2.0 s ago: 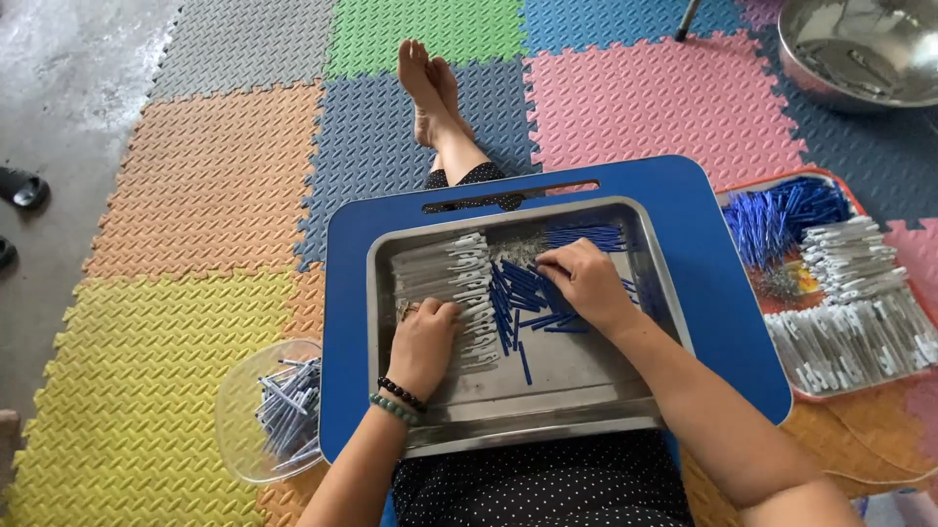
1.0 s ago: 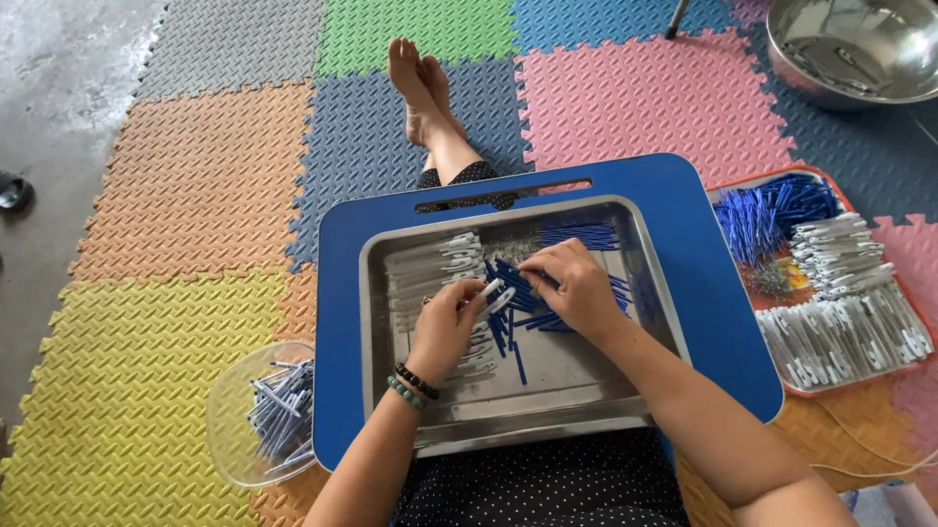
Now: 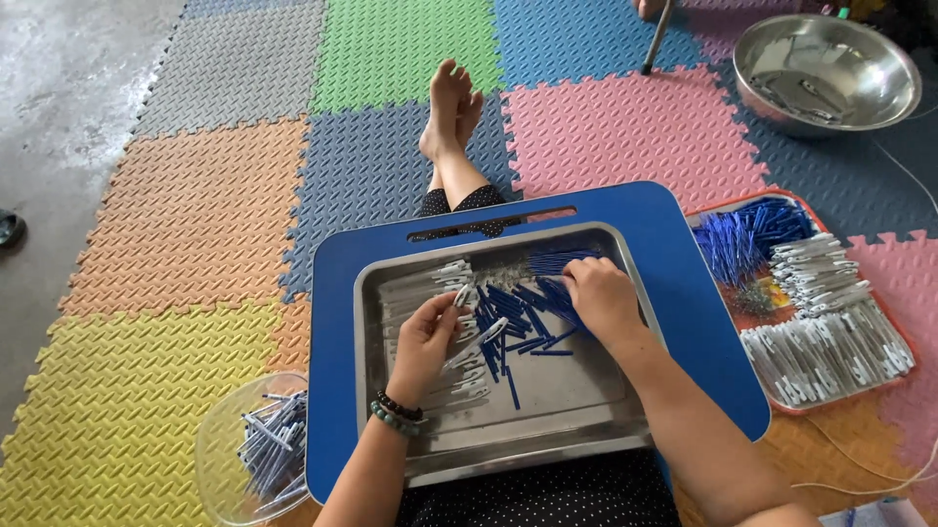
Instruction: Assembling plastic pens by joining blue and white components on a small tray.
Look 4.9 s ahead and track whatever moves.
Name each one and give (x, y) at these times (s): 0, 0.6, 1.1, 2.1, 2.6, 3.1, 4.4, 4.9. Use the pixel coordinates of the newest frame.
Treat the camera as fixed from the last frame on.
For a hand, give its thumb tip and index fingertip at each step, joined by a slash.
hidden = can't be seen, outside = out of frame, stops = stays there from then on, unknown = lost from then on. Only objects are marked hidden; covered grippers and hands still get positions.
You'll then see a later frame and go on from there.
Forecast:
white and clear pen barrel: (457, 302) (471, 309) (477, 315) (460, 295) (478, 308) (483, 315) (489, 317) (493, 318)
left hand: (449, 309)/(459, 295) (464, 321)/(471, 306) (472, 325)/(479, 310) (451, 308)/(458, 292) (475, 327)/(478, 307) (477, 333)/(480, 315) (479, 334)/(482, 321) (482, 335)/(484, 324)
right hand: (566, 280)/(567, 276) (563, 286)/(570, 285) (529, 305)/(515, 301) (543, 331)/(550, 322) (549, 322)/(547, 317) (533, 304)/(527, 295) (536, 295)/(535, 289) (523, 306)/(521, 303)

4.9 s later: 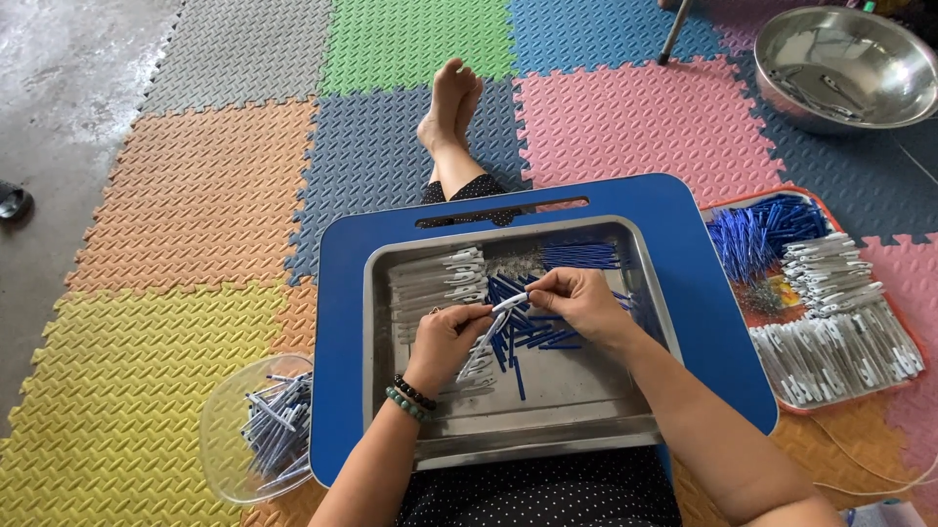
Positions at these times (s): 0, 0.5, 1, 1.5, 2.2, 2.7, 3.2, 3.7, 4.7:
white and clear pen barrel: (500, 306) (502, 308) (430, 289) hidden hidden hidden hidden hidden hidden
white and clear pen barrel: (487, 338) (487, 338) (487, 338) (487, 338) (481, 293) (485, 300) (485, 292) (484, 294) (494, 311)
left hand: (488, 323)/(491, 311) (492, 325)/(492, 313) (424, 307)/(430, 295) (321, 335)/(309, 322) (472, 306)/(475, 294) (475, 313)/(479, 300) (478, 306)/(485, 294) (478, 308)/(477, 294) (484, 321)/(489, 306)
right hand: (530, 294)/(528, 291) (530, 293)/(527, 292) (539, 283)/(535, 280) (541, 291)/(542, 283) (545, 285)/(549, 281) (526, 288)/(521, 281) (552, 265)/(545, 258) (586, 279)/(588, 276) (546, 272)/(528, 267)

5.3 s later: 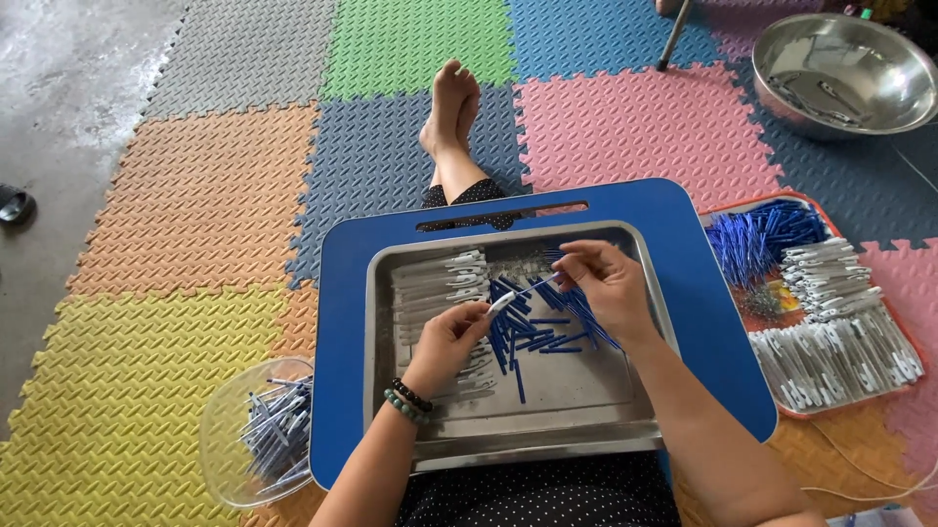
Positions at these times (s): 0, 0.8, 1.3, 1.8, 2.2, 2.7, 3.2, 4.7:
white and clear pen barrel: (494, 309) (477, 295) (487, 297) (490, 301) (489, 304) (494, 309) (493, 312) hidden
left hand: (488, 324)/(491, 310) (476, 309)/(479, 295) (480, 312)/(482, 297) (480, 314)/(483, 300) (477, 314)/(482, 300) (481, 317)/(487, 304) (483, 321)/(486, 313) (299, 397)/(295, 386)
right hand: (567, 262)/(563, 248) (556, 279)/(556, 271) (558, 284)/(560, 279) (541, 293)/(532, 284) (538, 290)/(531, 282) (538, 292)/(529, 280) (539, 295)/(531, 294) (538, 277)/(538, 272)

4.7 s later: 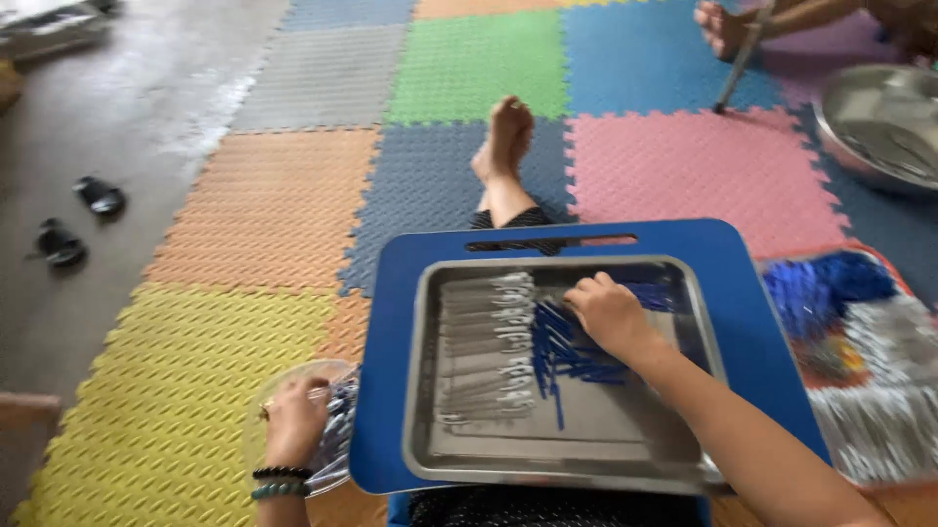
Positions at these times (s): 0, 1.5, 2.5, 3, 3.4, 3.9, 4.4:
left hand: (327, 399)/(325, 387) (495, 342)/(492, 331) (521, 338)/(525, 323) (511, 332)/(510, 316) (513, 334)/(515, 318) stops
right hand: (570, 305)/(570, 299) (579, 321)/(574, 314) (571, 323)/(566, 312) (628, 340)/(630, 336) (625, 334)/(626, 332) (621, 325)/(616, 321) (591, 325)/(584, 319)

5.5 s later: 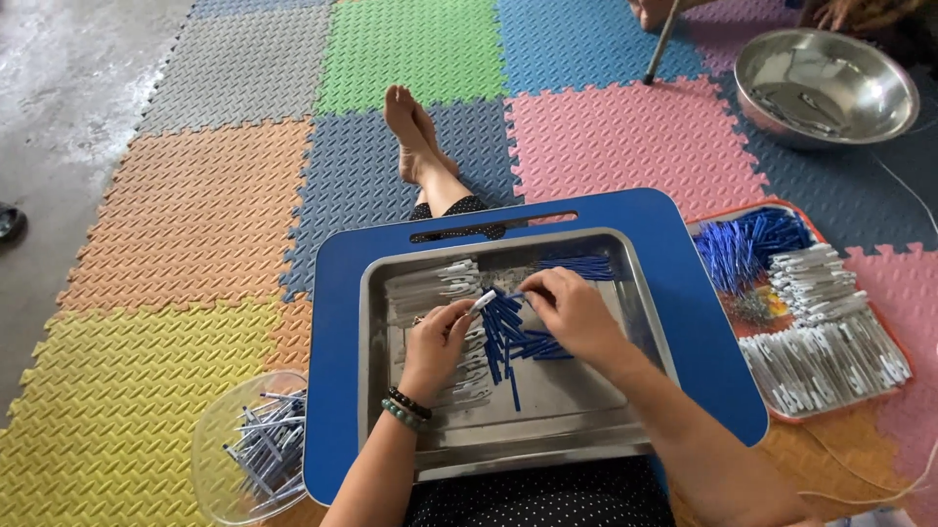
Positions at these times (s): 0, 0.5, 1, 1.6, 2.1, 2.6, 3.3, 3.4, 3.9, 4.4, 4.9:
white and clear pen barrel: (478, 305) (485, 310) (492, 316) (493, 315) (494, 316) (426, 303) (280, 392) stops
left hand: (468, 318)/(473, 302) (472, 323)/(480, 308) (480, 329)/(485, 318) (484, 328)/(488, 320) (486, 328)/(487, 320) (415, 321)/(420, 307) (455, 349)/(457, 335) (456, 351)/(460, 336) (466, 320)/(463, 301) (458, 308)/(459, 294) (479, 316)/(478, 300)

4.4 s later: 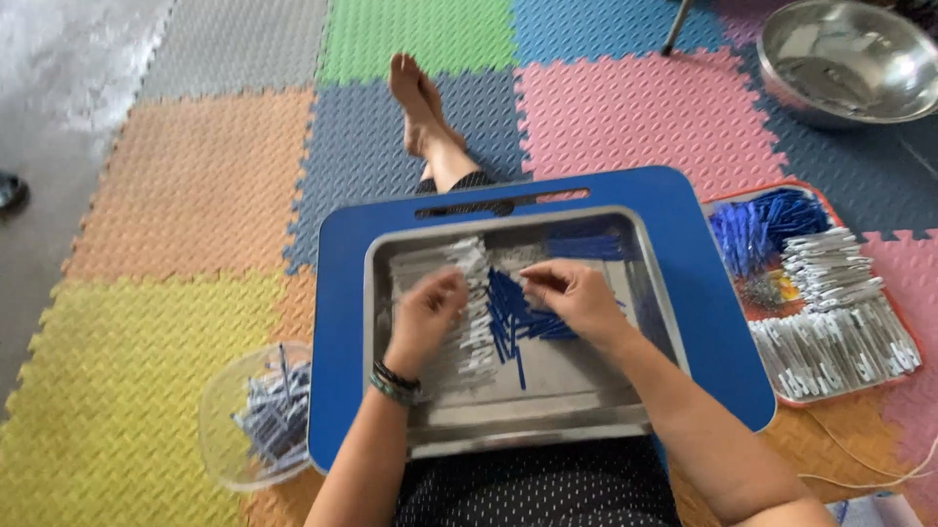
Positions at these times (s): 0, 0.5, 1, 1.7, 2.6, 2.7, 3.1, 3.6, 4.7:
white and clear pen barrel: (466, 268) (484, 290) (489, 294) (479, 285) (489, 299) stops
left hand: (460, 293)/(461, 279) (481, 303)/(480, 286) (482, 306)/(484, 291) (471, 302)/(474, 283) (479, 315)/(483, 298) stops
right hand: (529, 288)/(521, 280) (522, 276)/(520, 273) (520, 282)/(518, 279) (585, 291)/(590, 291) (548, 285)/(542, 280) (549, 285)/(542, 281) (543, 276)/(542, 272) (526, 291)/(508, 273) (531, 290)/(528, 290)

